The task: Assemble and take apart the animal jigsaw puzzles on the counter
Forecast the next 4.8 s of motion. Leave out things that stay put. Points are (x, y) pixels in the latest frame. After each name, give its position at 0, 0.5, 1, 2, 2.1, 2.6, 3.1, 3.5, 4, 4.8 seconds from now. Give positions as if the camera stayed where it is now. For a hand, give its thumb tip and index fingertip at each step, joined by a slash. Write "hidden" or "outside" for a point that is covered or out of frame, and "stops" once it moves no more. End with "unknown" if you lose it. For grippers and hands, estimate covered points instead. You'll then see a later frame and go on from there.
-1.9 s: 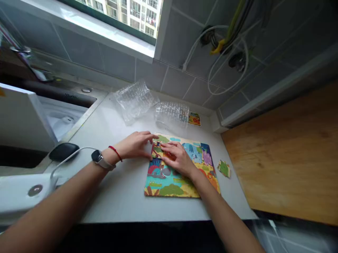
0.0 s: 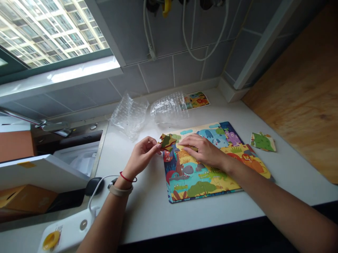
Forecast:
tree trunk puzzle piece: (167, 142) (162, 135) (188, 139) (229, 127) (230, 127) (238, 138) (236, 138) (231, 139) stops
left hand: (162, 145)/(157, 147) (160, 143)/(155, 145) (180, 156)/(178, 154) (179, 158)/(180, 160) (178, 158)/(180, 160) (179, 158)/(180, 159) (178, 159)/(180, 161) (173, 155)/(175, 153) (181, 163)/(180, 145) (183, 167)/(181, 145)
right hand: (184, 148)/(176, 146) (183, 148)/(176, 147) (194, 133)/(188, 129) (225, 120)/(227, 119) (228, 119)/(228, 119) (234, 134)/(237, 133) (232, 134)/(235, 134) (227, 136)/(228, 135) (212, 153)/(209, 134) (256, 148)/(264, 142)

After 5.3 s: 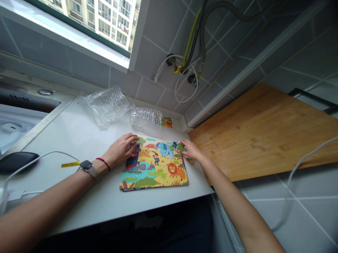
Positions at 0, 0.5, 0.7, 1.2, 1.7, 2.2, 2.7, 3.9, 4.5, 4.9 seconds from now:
yellow-orange animal puzzle piece: (192, 161) (192, 161) (192, 161) (192, 161) (192, 161) (190, 152) (191, 154) (145, 151) (145, 151) (139, 151)
left hand: (137, 143)/(140, 141) (139, 146)/(141, 142) (139, 146)/(141, 143) (139, 146)/(141, 143) (139, 146)/(141, 143) (140, 146)/(142, 144) (136, 140)/(138, 138) (125, 134)/(131, 133) (131, 139)/(135, 138) (132, 140)/(138, 139)
right hand: (182, 153)/(177, 141) (182, 150)/(175, 146) (182, 150)/(175, 146) (178, 150)/(177, 146) (177, 149)/(177, 146) (187, 160)/(188, 153) (190, 161)/(189, 152) (143, 156)/(145, 149) (141, 155)/(144, 149) (139, 158)/(140, 153)

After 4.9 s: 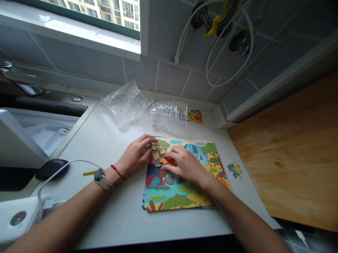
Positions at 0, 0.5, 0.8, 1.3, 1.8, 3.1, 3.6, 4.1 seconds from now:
blue, grey and yellow puzzle piece: (234, 169) (234, 169) (234, 169) (234, 169) hidden (210, 190) (167, 189) (166, 184)
left hand: (151, 145)/(159, 143) (158, 168)/(163, 151) (158, 168)/(162, 151) (156, 164)/(159, 138) (155, 151)/(155, 137) (117, 227)/(125, 214) (167, 203)/(165, 185) (164, 189)/(162, 181)
right hand: (161, 167)/(162, 160) (165, 164)/(163, 162) (165, 165)/(162, 154) (161, 166)/(159, 150) (219, 164)/(218, 156) (224, 192)/(218, 185) (212, 207)/(205, 199) (218, 196)/(213, 189)

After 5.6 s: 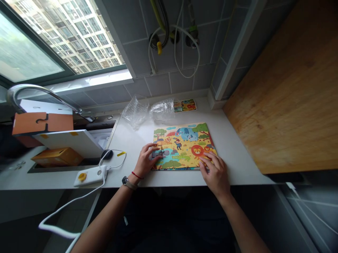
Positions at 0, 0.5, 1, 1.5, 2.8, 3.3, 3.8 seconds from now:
left hand: (161, 154)/(160, 149) (160, 155)/(161, 151) (156, 145)/(157, 146) (161, 162)/(161, 149) (170, 164)/(170, 168) unknown
right hand: (201, 161)/(199, 158) (202, 161)/(199, 158) (203, 161)/(199, 159) (204, 161)/(201, 153) (206, 161)/(200, 154) (149, 204)/(142, 184) (199, 165)/(203, 152)

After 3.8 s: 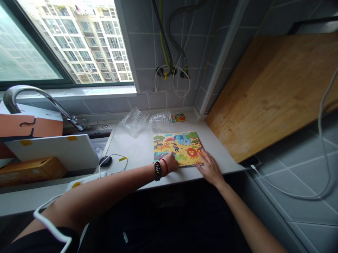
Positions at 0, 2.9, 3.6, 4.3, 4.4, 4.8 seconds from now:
left hand: (172, 166)/(172, 168) (171, 172)/(176, 153) (165, 173)/(165, 162) (162, 143)/(157, 134) (162, 143)/(158, 134) (159, 140)/(158, 133)
right hand: (195, 163)/(197, 152) (188, 159)/(190, 153) (186, 158)/(187, 155) (188, 150)/(189, 151) (184, 140)/(184, 142) (167, 136)/(165, 134)

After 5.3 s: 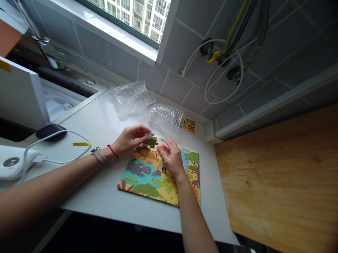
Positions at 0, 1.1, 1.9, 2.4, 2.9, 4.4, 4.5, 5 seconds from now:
yellow-orange animal puzzle piece: (146, 150) (146, 150) (146, 150) (145, 149) (149, 144) (154, 148) stops
cream puzzle piece with small green tree: (151, 142) (157, 143) (161, 143) (160, 145) (162, 143) (157, 145) (155, 147) (154, 146)
left hand: (151, 138)/(150, 134) (153, 147)/(161, 134) (140, 158)/(144, 142) (146, 149)/(152, 138) (151, 144)/(151, 137) (151, 152)/(157, 147) (150, 156)/(157, 148) (131, 175)/(140, 155)
right hand: (158, 148)/(160, 138) (161, 146)/(165, 136) (164, 145)/(166, 139) (163, 145)/(165, 141) (167, 145)/(169, 141) (161, 147)/(163, 141) (158, 148)/(160, 142) (157, 149)/(159, 141)

